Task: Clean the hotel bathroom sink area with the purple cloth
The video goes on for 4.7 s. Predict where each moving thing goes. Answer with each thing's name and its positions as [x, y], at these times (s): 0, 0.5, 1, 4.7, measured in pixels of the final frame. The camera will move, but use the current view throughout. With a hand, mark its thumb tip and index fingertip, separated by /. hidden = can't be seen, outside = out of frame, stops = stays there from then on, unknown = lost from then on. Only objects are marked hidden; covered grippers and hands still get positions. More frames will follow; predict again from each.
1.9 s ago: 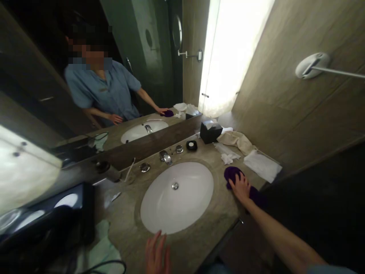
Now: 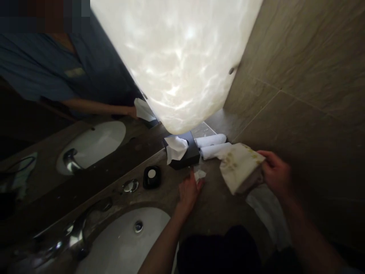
cream patterned cloth bag: [242, 167] [221, 207] [220, 195] hidden
bunch of crumpled tissue and wrappers: [199, 176] [191, 194] [167, 152] outside
left hand: [199, 182]/[192, 171] [188, 199]/[190, 196] [164, 154]/[166, 148] outside
right hand: [258, 161]/[255, 156] [227, 200]/[219, 190] [190, 170]/[190, 169] unknown

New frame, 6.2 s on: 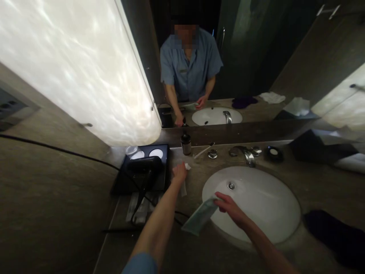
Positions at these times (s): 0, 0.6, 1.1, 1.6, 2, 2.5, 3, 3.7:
bunch of crumpled tissue and wrappers: [186, 167] [181, 221] [187, 212] [184, 218] [179, 216] [193, 215] [203, 154] [225, 189]
pale green wrapper: [200, 217] [204, 205] [226, 187] [226, 187] [226, 187] [226, 187] [226, 187] [233, 187]
clear drinking glass: [198, 155] [198, 155] [198, 155] [198, 155] [198, 155] [198, 155] [220, 171] [250, 192]
left hand: [183, 167]/[184, 163] [190, 199]/[190, 198] [192, 193]/[191, 194] [190, 198]/[188, 200] [186, 195]/[179, 199] [195, 192]/[193, 196] [204, 150]/[203, 148] [223, 191]/[224, 186]
right hand: [212, 202]/[211, 203] [199, 192]/[199, 187] [205, 190]/[204, 189] [207, 245]/[204, 243] [191, 259]/[189, 245] [197, 201]/[196, 199] [199, 157]/[201, 152] [247, 191]/[255, 186]

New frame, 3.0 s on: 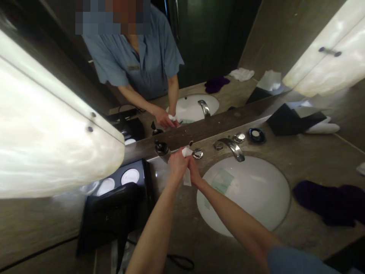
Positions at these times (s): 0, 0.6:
bunch of crumpled tissue and wrappers: [186, 161] [218, 186]
clear drinking glass: [210, 169] [241, 178]
left hand: [186, 157]/[185, 154] [217, 189]/[217, 184]
right hand: [183, 164]/[184, 157] [238, 181]/[244, 172]

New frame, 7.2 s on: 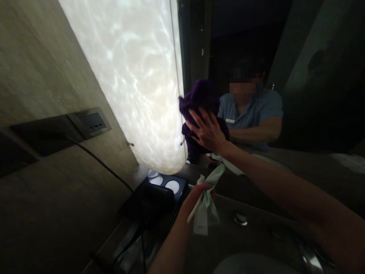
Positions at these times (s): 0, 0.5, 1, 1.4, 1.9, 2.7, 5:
purple cloth: [202, 114] [199, 201] [210, 232] [238, 210] [229, 236] [316, 228] [200, 237]
bunch of crumpled tissue and wrappers: [204, 199] [198, 204] [189, 211] [202, 189] [196, 208] [193, 246] outside
pale green wrapper: [212, 183] [204, 185] [195, 188] [207, 176] [196, 183] [193, 233] outside
white toothbrush: [194, 208] [186, 212] [176, 218] [190, 198] [183, 218] hidden outside
dark pump bottle: hidden hidden [198, 202] [206, 185] [206, 188] stops
right hand: [196, 133]/[189, 119] [188, 224]/[187, 207] [216, 246]/[210, 228] [236, 217]/[233, 203] [241, 249]/[232, 226] [342, 238]/[319, 222] [193, 244]/[192, 221]

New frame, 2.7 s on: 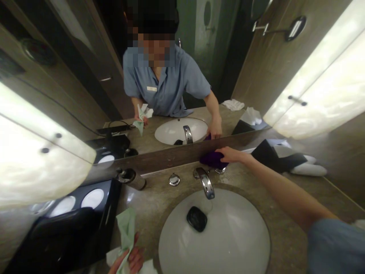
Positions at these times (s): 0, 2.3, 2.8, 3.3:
purple cloth: [213, 160] [141, 224] outside outside
bunch of crumpled tissue and wrappers: [128, 244] outside outside outside
pale green wrapper: [126, 232] outside outside outside
left hand: [133, 247]/[134, 234] outside outside outside
right hand: [222, 159]/[214, 155] [136, 236]/[130, 216] outside outside

